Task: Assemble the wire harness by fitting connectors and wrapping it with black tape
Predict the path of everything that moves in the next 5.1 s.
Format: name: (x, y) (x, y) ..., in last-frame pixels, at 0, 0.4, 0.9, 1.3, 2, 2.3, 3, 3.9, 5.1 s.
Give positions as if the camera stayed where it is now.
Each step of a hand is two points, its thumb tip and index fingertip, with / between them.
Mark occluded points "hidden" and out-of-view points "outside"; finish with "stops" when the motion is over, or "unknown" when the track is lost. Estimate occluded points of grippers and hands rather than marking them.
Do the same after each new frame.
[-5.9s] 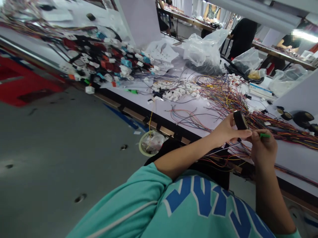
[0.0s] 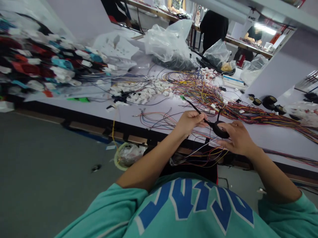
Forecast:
multicolored wire harness with green connector: (207, 122) (210, 118) (208, 121) (209, 126) (211, 123) (210, 127) (214, 126) (210, 126) (220, 130)
black tape roll: (221, 130) (205, 135) (206, 135) (219, 137) (213, 140) (218, 141) (209, 141) (213, 137) hidden
left hand: (208, 115)/(206, 121) (214, 113)/(215, 118) (211, 122)/(208, 128) (213, 125)/(212, 128) (215, 123)/(214, 127) (215, 123)/(211, 126) (215, 120)/(215, 125) (211, 127)/(210, 131) (217, 131)/(218, 133)
right hand: (217, 138)/(215, 128) (212, 124)/(211, 129) (212, 131)/(208, 127) (216, 148)/(213, 140) (218, 142)/(210, 137) (219, 152)/(213, 151) (216, 135)/(212, 136) (224, 150)/(219, 150) (215, 128)/(214, 126)

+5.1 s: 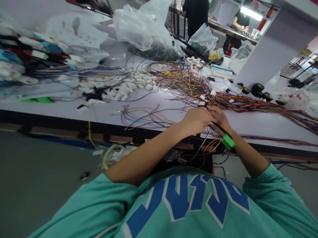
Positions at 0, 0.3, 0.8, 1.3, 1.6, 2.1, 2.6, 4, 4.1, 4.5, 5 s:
multicolored wire harness with green connector: (211, 120) (212, 119) (205, 118) (205, 118) (205, 118) (206, 122) (206, 127) (206, 121) (207, 122) (210, 124) (209, 119)
black tape roll: hidden hidden (198, 133) (200, 135) (197, 132) (216, 132) (214, 114) (219, 126) (218, 123) (218, 122) (217, 114)
left hand: (208, 121)/(209, 123) (212, 120)/(211, 122) (207, 121)/(205, 122) (208, 122)/(204, 126) (207, 122)/(205, 126) (205, 122)/(206, 126) (205, 128)/(211, 127) (208, 123)/(207, 127) unknown
right hand: (206, 119)/(204, 117) (204, 119)/(207, 114) (215, 126)/(212, 126) (208, 142)/(202, 137) (194, 143)/(191, 139) (205, 136)/(207, 128) (213, 124)/(207, 121) (215, 129)/(215, 124) (216, 127)/(214, 123) (214, 126)/(212, 123) (212, 121)/(212, 122)

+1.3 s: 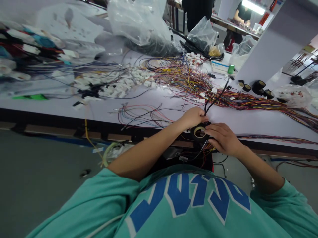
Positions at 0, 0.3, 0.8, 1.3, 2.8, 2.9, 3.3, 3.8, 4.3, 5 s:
multicolored wire harness with green connector: (205, 116) (205, 116) (206, 120) (206, 125) (206, 119) (207, 120) (210, 121) (209, 116) (209, 117) (205, 124)
black tape roll: (200, 133) (197, 130) (216, 131) (214, 111) (219, 124) (218, 121) (219, 120) (218, 112) (229, 99) (234, 106)
left hand: (208, 119)/(204, 124) (207, 120)/(205, 124) (205, 120)/(206, 124) (205, 126)/(211, 125) (208, 120)/(207, 125) unknown
right hand: (209, 140)/(202, 135) (194, 141)/(191, 137) (205, 134)/(207, 126) (213, 121)/(207, 119) (215, 126)/(215, 122) (216, 125)/(214, 121) (214, 124)/(212, 121) (212, 119)/(213, 120) (229, 97)/(230, 96) (231, 107)/(236, 100)

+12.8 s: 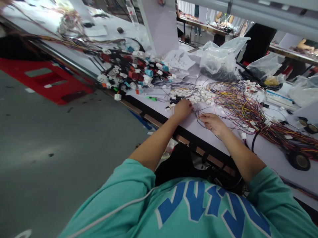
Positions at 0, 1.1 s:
small white connector: (193, 106) (191, 122)
left hand: (192, 107)/(192, 109) (194, 124)/(191, 122)
right hand: (197, 119)/(199, 119) (198, 122)/(201, 126)

